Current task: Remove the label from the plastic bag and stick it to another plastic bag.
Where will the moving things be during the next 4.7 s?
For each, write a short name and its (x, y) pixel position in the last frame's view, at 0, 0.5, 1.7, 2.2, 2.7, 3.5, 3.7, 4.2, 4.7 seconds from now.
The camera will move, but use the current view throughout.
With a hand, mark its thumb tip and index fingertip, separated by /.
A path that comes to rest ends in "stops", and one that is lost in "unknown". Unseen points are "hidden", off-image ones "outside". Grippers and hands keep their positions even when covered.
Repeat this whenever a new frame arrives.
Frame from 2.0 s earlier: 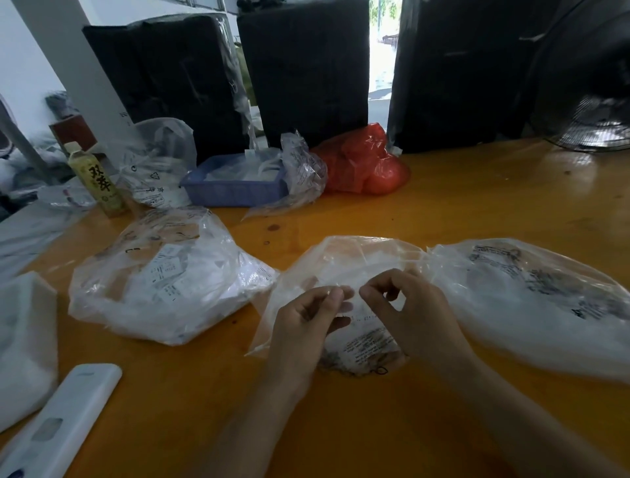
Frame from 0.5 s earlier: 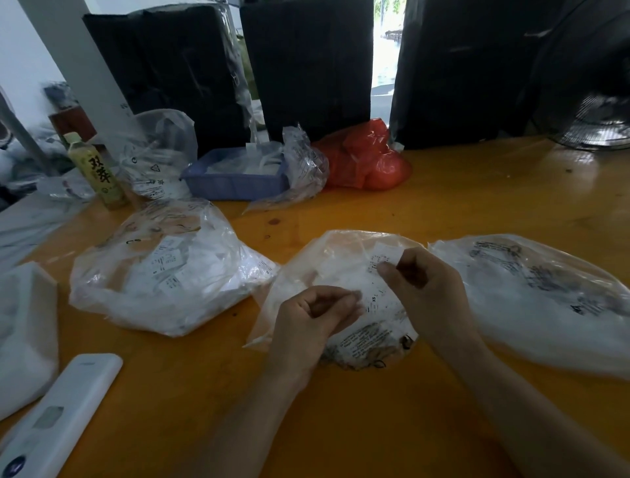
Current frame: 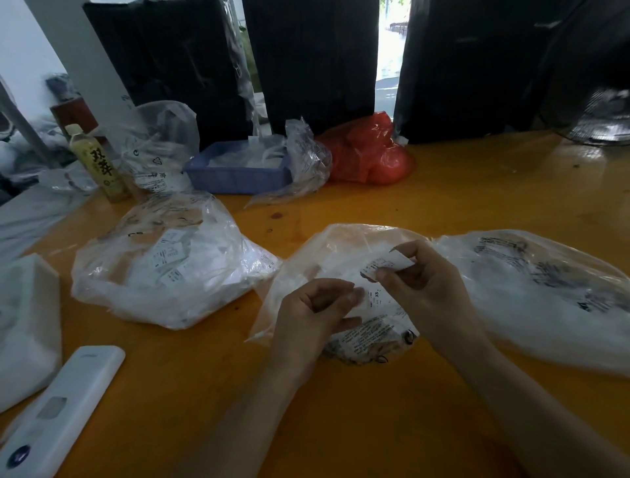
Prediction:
white printed label: (386, 264) (376, 264) (361, 288) (360, 291) (346, 300) (170, 242) stops
small clear plastic pouch: (359, 299) (356, 296) (356, 297) (355, 298) (347, 301) (170, 244) (170, 243) hidden hidden
small clear plastic pouch: hidden hidden hidden hidden hidden hidden hidden (431, 240) (365, 279)
left hand: (358, 291)/(356, 285) (354, 285)/(351, 277) (349, 288)/(342, 281) (346, 285)/(341, 278) (345, 283)/(345, 273) (167, 271)/(177, 258) (175, 270)/(183, 240) (193, 249)/(200, 228) (362, 281)/(362, 272)
right hand: (378, 271)/(382, 262) (379, 268)/(378, 259) (379, 277)/(369, 271) (377, 281)/(367, 274) (357, 294)/(353, 286) (508, 279)/(505, 283) (508, 283)/(499, 294) (436, 230)/(429, 245) (384, 265)/(369, 272)

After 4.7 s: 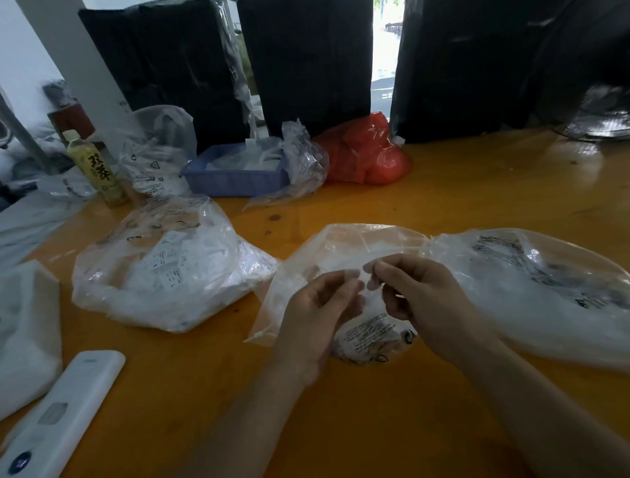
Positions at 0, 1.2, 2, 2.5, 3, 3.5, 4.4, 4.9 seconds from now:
white printed label: hidden hidden (382, 267) (374, 264) (364, 275) (345, 299) (168, 247) (168, 249)
small clear plastic pouch: (362, 279) (353, 279) (349, 287) (355, 290) (352, 291) (345, 300) (168, 250) hidden
left hand: (360, 281)/(359, 272) (338, 279)/(339, 272) (334, 279)/(340, 274) (348, 283)/(353, 278) (347, 285)/(349, 277) (346, 283)/(347, 274) (180, 278)/(182, 267) (218, 254)/(219, 234)
right hand: (381, 264)/(366, 271) (369, 272)/(363, 260) (384, 270)/(387, 260) (379, 266)/(381, 257) (374, 270)/(371, 265) (361, 283)/(358, 279) (507, 279)/(502, 287) (472, 236)/(470, 247)

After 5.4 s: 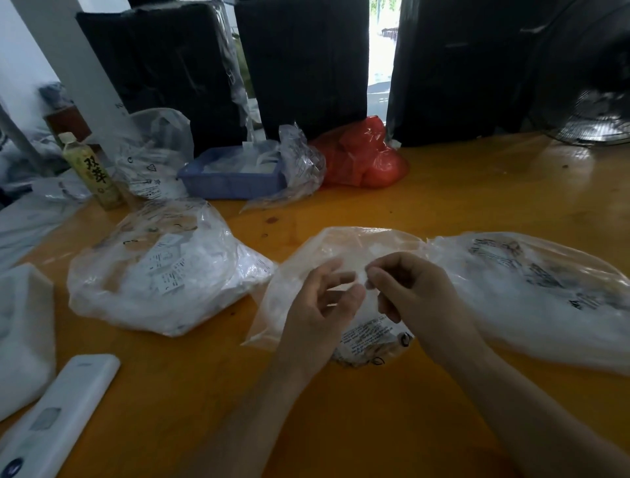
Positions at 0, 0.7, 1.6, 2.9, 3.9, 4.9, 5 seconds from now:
white printed label: hidden hidden hidden (386, 267) (361, 274) (344, 298) (339, 302)
small clear plastic pouch: (362, 278) (323, 287) (329, 288) (338, 287) (347, 291) (342, 300) (339, 303)
left hand: (358, 283)/(346, 257) (311, 274)/(315, 268) (317, 272)/(321, 270) (328, 279)/(330, 270) (345, 289)/(343, 275) (336, 283)/(340, 277) (334, 282)/(339, 275)
right hand: (371, 271)/(368, 272) (498, 264)/(495, 282) (345, 301)/(346, 298) (377, 267)/(380, 272) (369, 273)/(369, 267) (361, 280)/(357, 269) (356, 286)/(349, 276)

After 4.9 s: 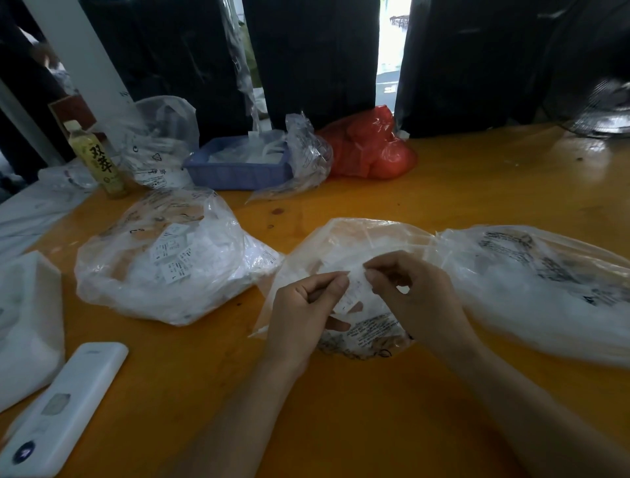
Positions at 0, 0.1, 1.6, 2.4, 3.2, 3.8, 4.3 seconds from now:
white printed label: (351, 290) (347, 294) (173, 264) stops
white printed label: hidden hidden hidden hidden hidden (363, 285) (384, 256)
small clear plastic pouch: hidden hidden (446, 216) (355, 284) (335, 278) (339, 283) (351, 285)
left hand: (344, 274)/(348, 269) (343, 273)/(347, 267) (281, 230)/(289, 220) (346, 267)/(355, 262) (324, 263)/(330, 259) (329, 269)/(335, 264) (343, 277)/(347, 271)
right hand: (369, 273)/(365, 261) (364, 278)/(357, 268) (465, 218)/(456, 221) (363, 279)/(363, 288) (363, 286)/(366, 273) (355, 289)/(359, 276) (395, 250)/(393, 249)

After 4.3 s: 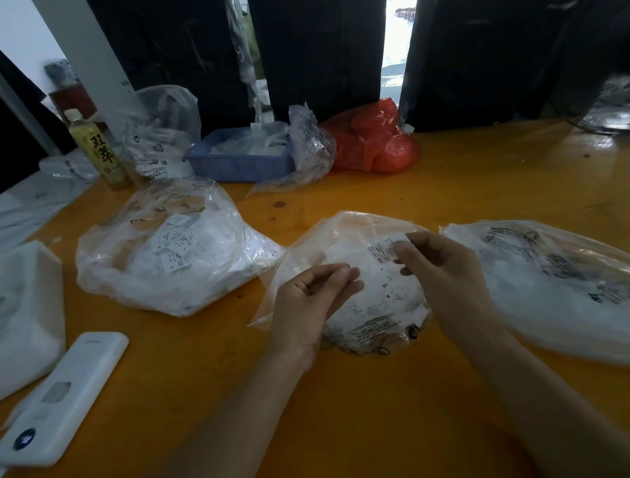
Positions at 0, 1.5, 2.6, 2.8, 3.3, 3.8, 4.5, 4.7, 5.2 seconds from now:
white printed label: (388, 249) (350, 292) (184, 229) (182, 229) (173, 231) stops
small clear plastic pouch: (353, 279) (349, 293) (184, 232) (182, 231) hidden hidden hidden hidden hidden
small clear plastic pouch: hidden hidden hidden hidden (444, 212) (361, 264) (338, 272) (341, 272) (348, 271)
left hand: (345, 270)/(349, 265) (348, 269)/(350, 258) (178, 240)/(180, 216) (180, 240)/(179, 216) (313, 251)/(325, 242) (348, 263)/(353, 262) (330, 264)/(323, 254) (328, 262)/(325, 254) (333, 262)/(340, 258)
right hand: (398, 243)/(396, 243) (364, 282)/(357, 270) (513, 271)/(505, 275) (526, 279)/(516, 290) (456, 208)/(443, 225) (388, 243)/(370, 250) (368, 278)/(366, 270) (349, 303)/(351, 272) (384, 259)/(389, 260)

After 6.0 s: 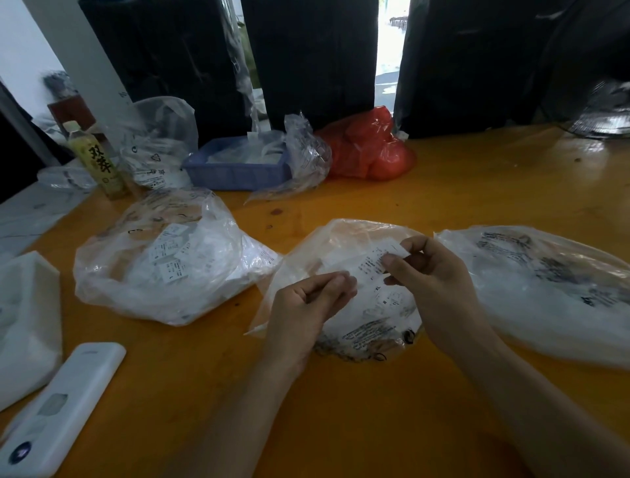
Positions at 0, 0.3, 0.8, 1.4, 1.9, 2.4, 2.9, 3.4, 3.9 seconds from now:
white printed label: (381, 259) (378, 258) (372, 260) (356, 281) (345, 293) (170, 236) (170, 235) (169, 241) (169, 241)
small clear plastic pouch: (353, 285) (354, 285) (354, 283) (351, 288) (345, 294) (170, 236) (170, 237) hidden hidden
small clear plastic pouch: hidden hidden hidden hidden hidden hidden hidden (377, 242) (361, 281)
left hand: (346, 272)/(348, 266) (347, 279)/(352, 272) (349, 273)/(351, 268) (338, 277)/(342, 267) (342, 277)/(344, 266) (148, 254)/(157, 233) (179, 253)/(177, 230) (342, 266)/(341, 246) (357, 279)/(358, 277)
right hand: (384, 254)/(396, 254) (380, 258)/(391, 246) (378, 263)/(385, 259) (370, 272)/(370, 269) (355, 285)/(357, 275) (494, 256)/(490, 272) (516, 268)/(502, 285) (402, 246)/(383, 241) (370, 264)/(366, 270)

